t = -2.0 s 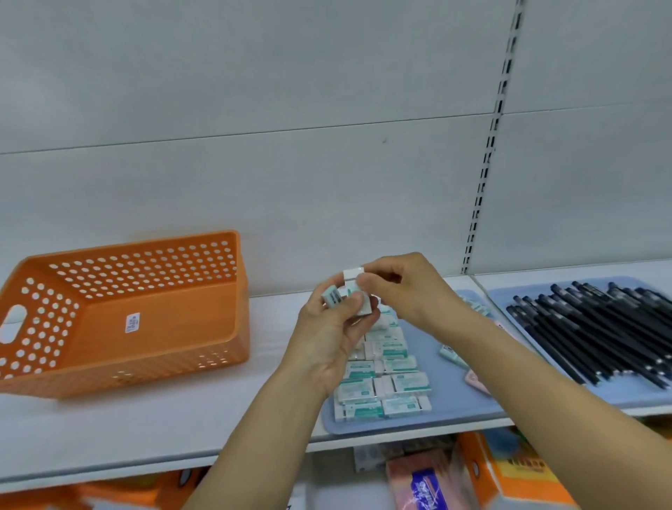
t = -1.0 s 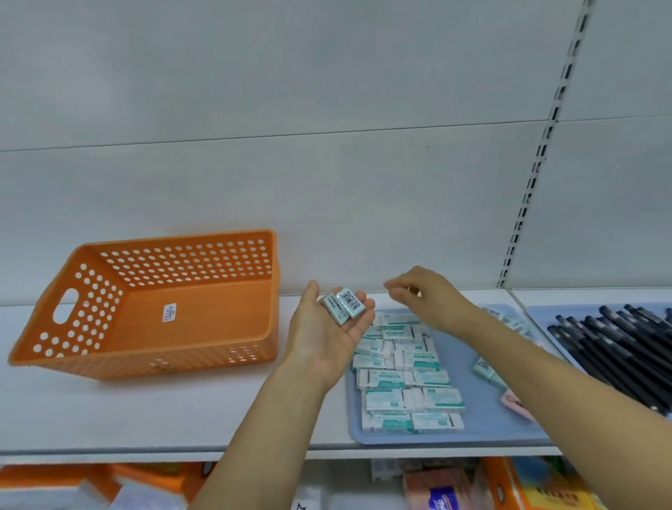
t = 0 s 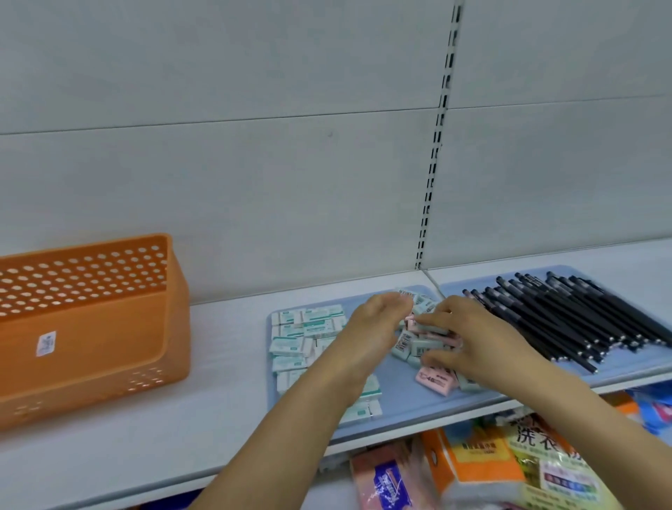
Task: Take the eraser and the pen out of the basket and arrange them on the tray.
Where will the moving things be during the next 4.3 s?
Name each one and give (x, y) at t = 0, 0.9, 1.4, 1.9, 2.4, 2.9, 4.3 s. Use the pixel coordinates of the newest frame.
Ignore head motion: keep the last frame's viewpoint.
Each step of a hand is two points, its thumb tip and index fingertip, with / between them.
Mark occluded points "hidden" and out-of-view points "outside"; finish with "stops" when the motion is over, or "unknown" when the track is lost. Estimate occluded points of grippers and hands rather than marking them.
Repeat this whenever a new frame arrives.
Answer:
orange perforated basket: (63, 331) (105, 336) (102, 339) (102, 336) (88, 332) (51, 333) (51, 333)
small pink eraser: hidden (113, 384) (118, 386) (119, 370) (120, 351) (121, 325) hidden
small green eraser: hidden (33, 414) (33, 414) (33, 414) (55, 407) (101, 346) hidden
left hand: (413, 296)/(409, 296) outside outside outside outside outside (341, 360)/(322, 336)
right hand: (415, 350)/(408, 309) (99, 343)/(98, 343) (100, 373)/(105, 371) (91, 390)/(116, 389) (44, 400)/(55, 404) (118, 332)/(97, 341) (491, 340)/(483, 330)

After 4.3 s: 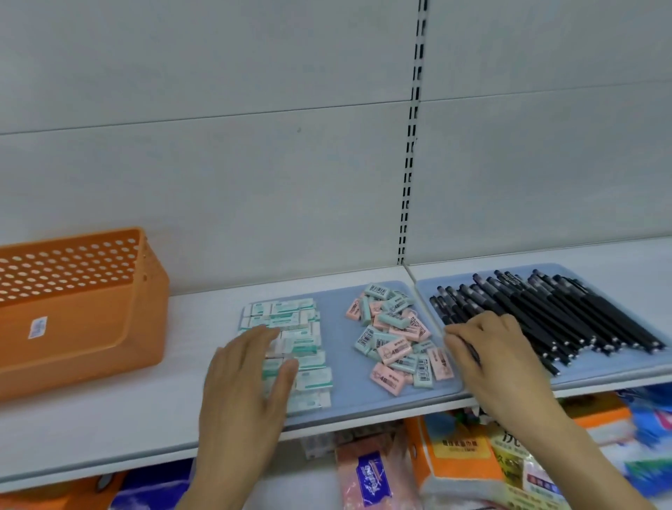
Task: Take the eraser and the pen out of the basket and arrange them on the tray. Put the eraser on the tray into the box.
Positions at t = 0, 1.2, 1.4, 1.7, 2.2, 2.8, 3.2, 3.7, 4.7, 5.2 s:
blue eraser tray: (344, 352) (344, 352) (337, 357) (339, 372) (337, 371) (329, 375) (334, 417) outside outside outside
left hand: (288, 353)/(278, 329) (218, 315)/(225, 354) (229, 324)/(238, 362) (234, 336)/(238, 378) (228, 338)/(241, 377) (208, 355)/(234, 375) (202, 394)/(225, 412) (202, 504)/outside outside outside
right hand: (449, 339)/(447, 328) (423, 287)/(426, 313) (421, 300)/(421, 324) (427, 319)/(431, 337) (416, 332)/(420, 356) (417, 326)/(409, 354) (432, 366)/(421, 381) outside unknown

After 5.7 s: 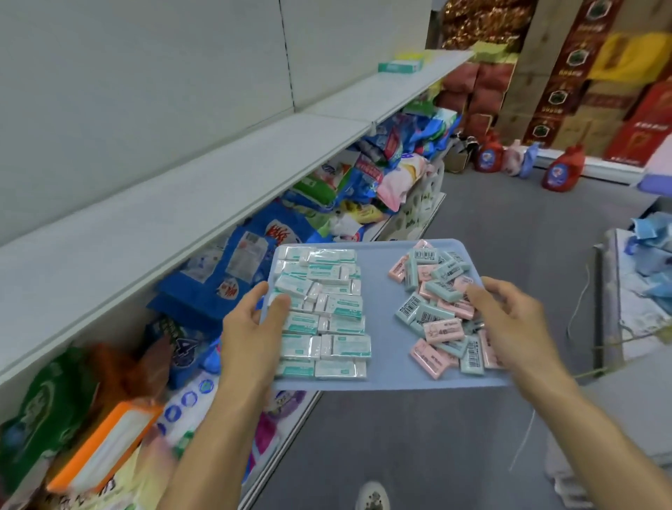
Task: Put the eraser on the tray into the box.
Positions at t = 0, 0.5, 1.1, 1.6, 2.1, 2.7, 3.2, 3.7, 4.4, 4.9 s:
blue eraser tray: (380, 313) (437, 177) (463, 97) (413, 80) (390, 81) stops
white and teal eraser: hidden hidden hidden hidden hidden hidden (383, 79) (382, 77) (394, 47) (394, 70)
white and teal eraser: (296, 286) (296, 286) (296, 286) (296, 286) (296, 286) (296, 286) (296, 286) (369, 80) (397, 50) (400, 52)
left hand: (283, 293)/(269, 278) (376, 160)/(365, 155) (421, 86)/(411, 85) (381, 78)/(371, 83) (369, 79)/(364, 86) (370, 74)/(364, 90) (390, 78)/(373, 87) (371, 80)/(362, 75) (397, 55)/(397, 51) (400, 52)/(402, 54)
right hand: (468, 283)/(465, 279) (498, 156)/(494, 156) (504, 78)/(500, 81) (436, 59)/(434, 64) (400, 65)/(399, 74) (394, 67)/(396, 79) (409, 68)/(403, 68) (388, 72)/(381, 73) (397, 50)/(397, 50) (395, 66)/(391, 68)

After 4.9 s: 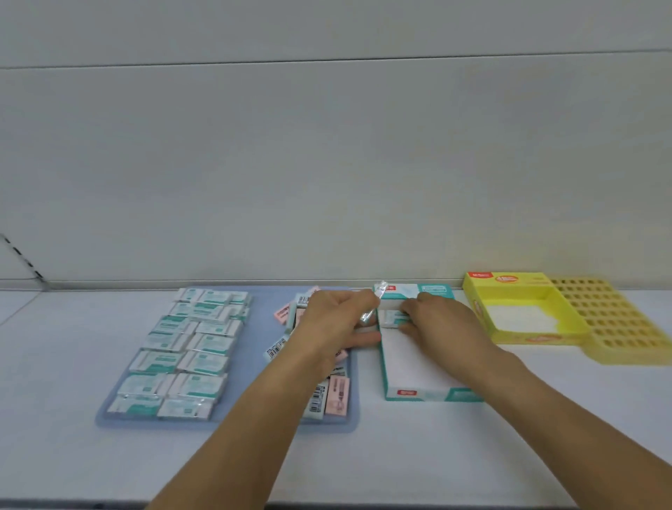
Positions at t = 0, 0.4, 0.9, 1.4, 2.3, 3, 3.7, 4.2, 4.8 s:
white and teal eraser: (373, 302) (375, 278) (428, 267) (432, 313) stops
white and teal eraser: hidden hidden hidden hidden (222, 299) (212, 297) (314, 288) (402, 314) (398, 330)
white and teal eraser: hidden hidden hidden hidden (210, 313) (198, 317) (268, 284) (312, 292) (347, 282)
left hand: (380, 302)/(388, 308) (365, 274)/(389, 280) (395, 270)/(398, 265) (394, 311)/(396, 289) (190, 312)/(201, 291) (207, 324)/(196, 310) (297, 280)/(304, 281) (321, 296)/(334, 283) (346, 288)/(368, 286)
right hand: (399, 312)/(401, 305) (404, 270)/(394, 272) (424, 285)/(428, 271) (473, 346)/(458, 323) (242, 305)/(242, 303) (215, 294)/(224, 293) (314, 306)/(322, 296) (403, 321)/(400, 300) (377, 300)/(376, 295)

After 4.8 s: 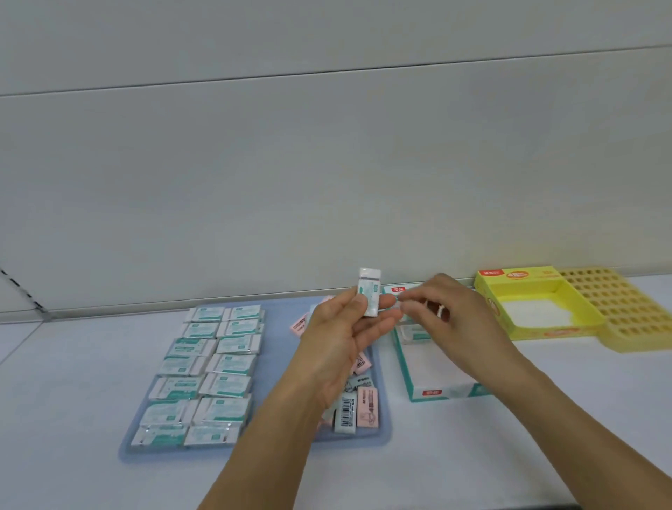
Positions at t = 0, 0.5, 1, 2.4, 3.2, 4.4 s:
white and teal eraser: (369, 291) (453, 301) (455, 329) (445, 329) stops
white and teal eraser: hidden hidden hidden (230, 331) (262, 307) (415, 343)
white and teal eraser: hidden hidden hidden (194, 350) (200, 344) (351, 297)
left hand: (366, 297)/(388, 293) (423, 320)/(418, 297) (413, 318)/(409, 303) (186, 356)/(193, 336) (214, 338)/(183, 345) (345, 311)/(346, 302)
right hand: (398, 306)/(396, 301) (473, 292)/(464, 298) (453, 319)/(441, 307) (247, 329)/(245, 336) (267, 307)/(267, 303) (423, 342)/(418, 338)

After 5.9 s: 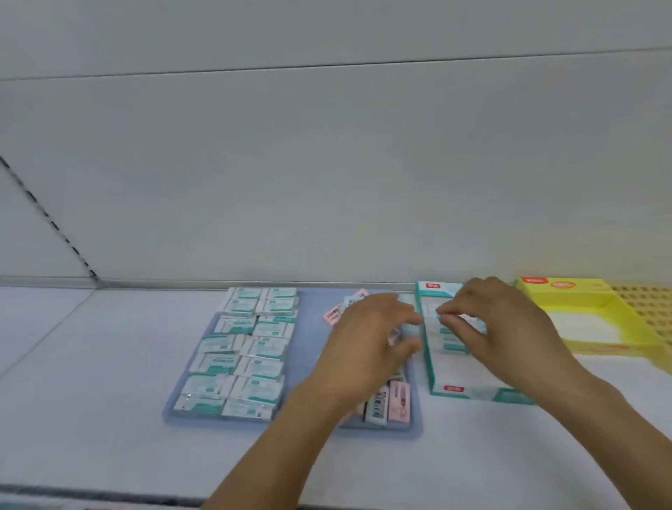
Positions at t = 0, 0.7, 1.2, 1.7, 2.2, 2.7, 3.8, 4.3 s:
white and teal eraser: (272, 330) (261, 347) (326, 302) (468, 347) (446, 359) stops
white and teal eraser: (235, 325) (213, 337) (276, 297) (359, 299) (393, 306) (474, 305) hidden (476, 371)
left hand: (423, 338)/(423, 316) (225, 332)/(226, 334) (315, 300)/(314, 302) (358, 287)/(380, 290) (399, 311)/(401, 296) (450, 311)/(440, 304) (358, 319)/(362, 295) (211, 404)/(220, 366)
right hand: (439, 323)/(439, 323) (269, 351)/(285, 337) (339, 307)/(346, 305) (469, 359)/(471, 336) (448, 364)/(454, 353) (470, 314)/(476, 299) (397, 324)/(393, 313) (246, 398)/(256, 371)

